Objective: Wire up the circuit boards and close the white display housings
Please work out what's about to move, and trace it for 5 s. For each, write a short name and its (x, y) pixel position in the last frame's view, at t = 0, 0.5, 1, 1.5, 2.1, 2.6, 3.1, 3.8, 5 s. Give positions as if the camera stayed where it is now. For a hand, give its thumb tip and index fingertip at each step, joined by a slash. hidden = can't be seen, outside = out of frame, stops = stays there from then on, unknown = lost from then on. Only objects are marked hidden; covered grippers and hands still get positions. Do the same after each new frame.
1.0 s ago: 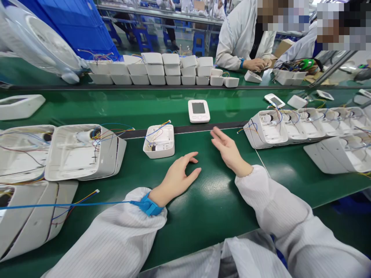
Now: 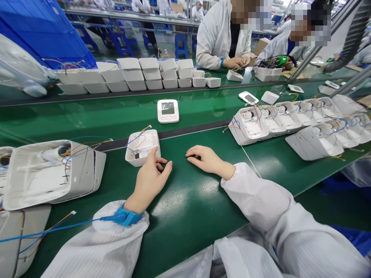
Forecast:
white base housing with wires: (143, 148) (187, 186) (185, 233) (188, 187) stops
white display cover with circuit board: (249, 98) (249, 98) (249, 98) (249, 98) (249, 98) (249, 98) (215, 102) (169, 118) (144, 180)
left hand: (171, 161)/(159, 146) (177, 168)/(177, 164) (184, 180)/(188, 180) (184, 177)/(188, 175) (184, 177)/(189, 173) (185, 174)/(188, 175) (184, 174)/(187, 175) (176, 164)/(180, 158) (161, 178)/(181, 164)
right hand: (189, 158)/(185, 158) (204, 137)/(201, 133) (193, 215)/(188, 203) (189, 168)/(190, 166) (189, 168)/(194, 172) (192, 135)/(193, 132) (208, 107)/(216, 107) (196, 123)/(193, 114) (185, 161)/(186, 167)

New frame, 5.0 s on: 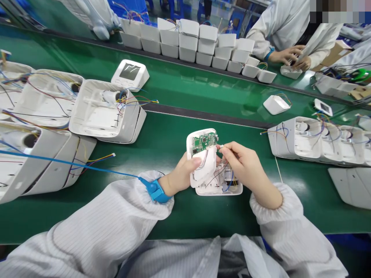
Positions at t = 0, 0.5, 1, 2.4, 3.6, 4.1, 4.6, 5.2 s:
white display cover with circuit board: (202, 155) (205, 157) (208, 158) (211, 160) (221, 151) (239, 152) stops
left hand: (203, 158)/(218, 152) (211, 165)/(220, 153) (211, 170)/(224, 154) (196, 154)/(224, 163) (217, 171)/(219, 135) (209, 177)/(215, 143) (205, 177)/(213, 145) (208, 171)/(215, 146)
right hand: (223, 150)/(220, 156) (223, 151)/(222, 158) (218, 159)/(221, 169) (213, 158)/(217, 142) (224, 155)/(222, 151) (213, 162)/(214, 163) (213, 155)/(210, 158) (215, 156)/(212, 160)

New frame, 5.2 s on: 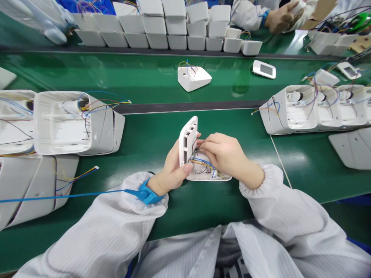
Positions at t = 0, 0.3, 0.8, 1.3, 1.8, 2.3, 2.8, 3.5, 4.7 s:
white base housing with wires: (209, 168) (209, 168) (209, 168) (209, 168) (209, 168) (209, 168) (213, 166) (216, 172) (217, 173)
white display cover with circuit board: (188, 144) (191, 145) (195, 146) (191, 144) (197, 147) (200, 148) (213, 162) (218, 166) (218, 167)
left hand: (192, 167)/(199, 138) (194, 170)/(200, 137) (197, 171)/(203, 138) (195, 168)/(202, 138) (203, 172)/(201, 132) (206, 171)/(202, 131) (206, 181)/(222, 147) (217, 190)/(220, 151) (216, 189)/(220, 151)
right hand: (202, 147)/(201, 153) (202, 150)/(199, 153) (200, 149)/(203, 153) (202, 168)/(203, 173) (206, 155)/(203, 159) (210, 153)/(206, 156) (216, 155)/(215, 157) (177, 116)/(173, 117) (172, 135)/(171, 128)

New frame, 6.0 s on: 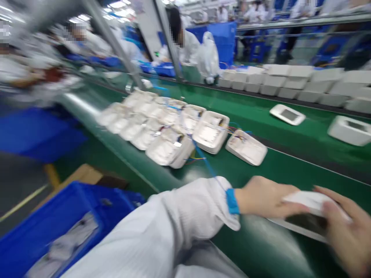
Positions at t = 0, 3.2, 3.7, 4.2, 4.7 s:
white base housing with wires: (310, 206) (330, 145) (305, 127) stops
white display cover with circuit board: (305, 222) (335, 140) (306, 123) stops
white base housing with wires: (246, 148) (245, 146) (278, 167) (291, 190) (309, 224)
white display cover with circuit board: (288, 114) (288, 114) (288, 114) (232, 95) (287, 166)
left hand: (314, 216)/(301, 196) (271, 176)/(258, 166) (288, 194)/(279, 192) unknown

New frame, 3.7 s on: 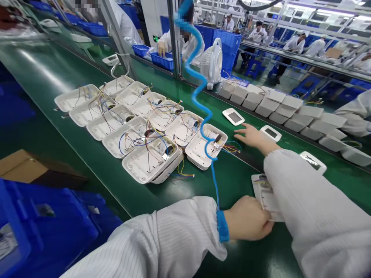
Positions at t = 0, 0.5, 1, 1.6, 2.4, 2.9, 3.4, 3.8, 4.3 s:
white base housing with wires: (268, 197) (279, 226) (295, 270) stops
white display cover with circuit board: (234, 117) (235, 114) (283, 204) (290, 215) (302, 238) (299, 237) (303, 241) (302, 241) (305, 243)
right hand: (236, 136)/(235, 133) (237, 126)/(238, 122) (308, 223)/(303, 197) (315, 249)/(297, 246) (307, 243)/(298, 242) (302, 237)/(298, 242) (307, 248)/(301, 250) (304, 246)/(301, 254) (304, 246)/(301, 256)

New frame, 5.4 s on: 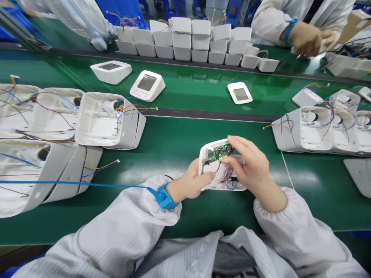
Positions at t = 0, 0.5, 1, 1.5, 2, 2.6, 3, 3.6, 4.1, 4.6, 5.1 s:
white base housing with wires: (225, 178) (225, 178) (225, 178) (225, 178) (225, 178) (225, 178) (225, 178) (225, 178) (225, 178) (228, 173) (226, 166)
white display cover with circuit board: (216, 161) (220, 150) (212, 152) (208, 151) (208, 152) (211, 152) (215, 153) (213, 153) (220, 158) (227, 169) (225, 162)
left hand: (220, 173)/(223, 171) (213, 168)/(215, 139) (219, 178)/(216, 135) (211, 179)/(211, 137) (211, 180)/(212, 139) (213, 178)/(218, 141) (217, 178)/(221, 139) (214, 178)/(216, 141) (224, 184)/(223, 143) (219, 192)/(234, 160) (224, 181)/(225, 149)
right hand: (224, 156)/(225, 139) (218, 164)/(215, 170) (223, 163)/(221, 163) (214, 155)/(216, 159) (215, 156)/(214, 157) (219, 155)/(217, 161) (217, 155)/(220, 162) (224, 176)/(224, 179) (223, 161)/(220, 165) (232, 154)/(225, 154) (224, 142)/(223, 136)

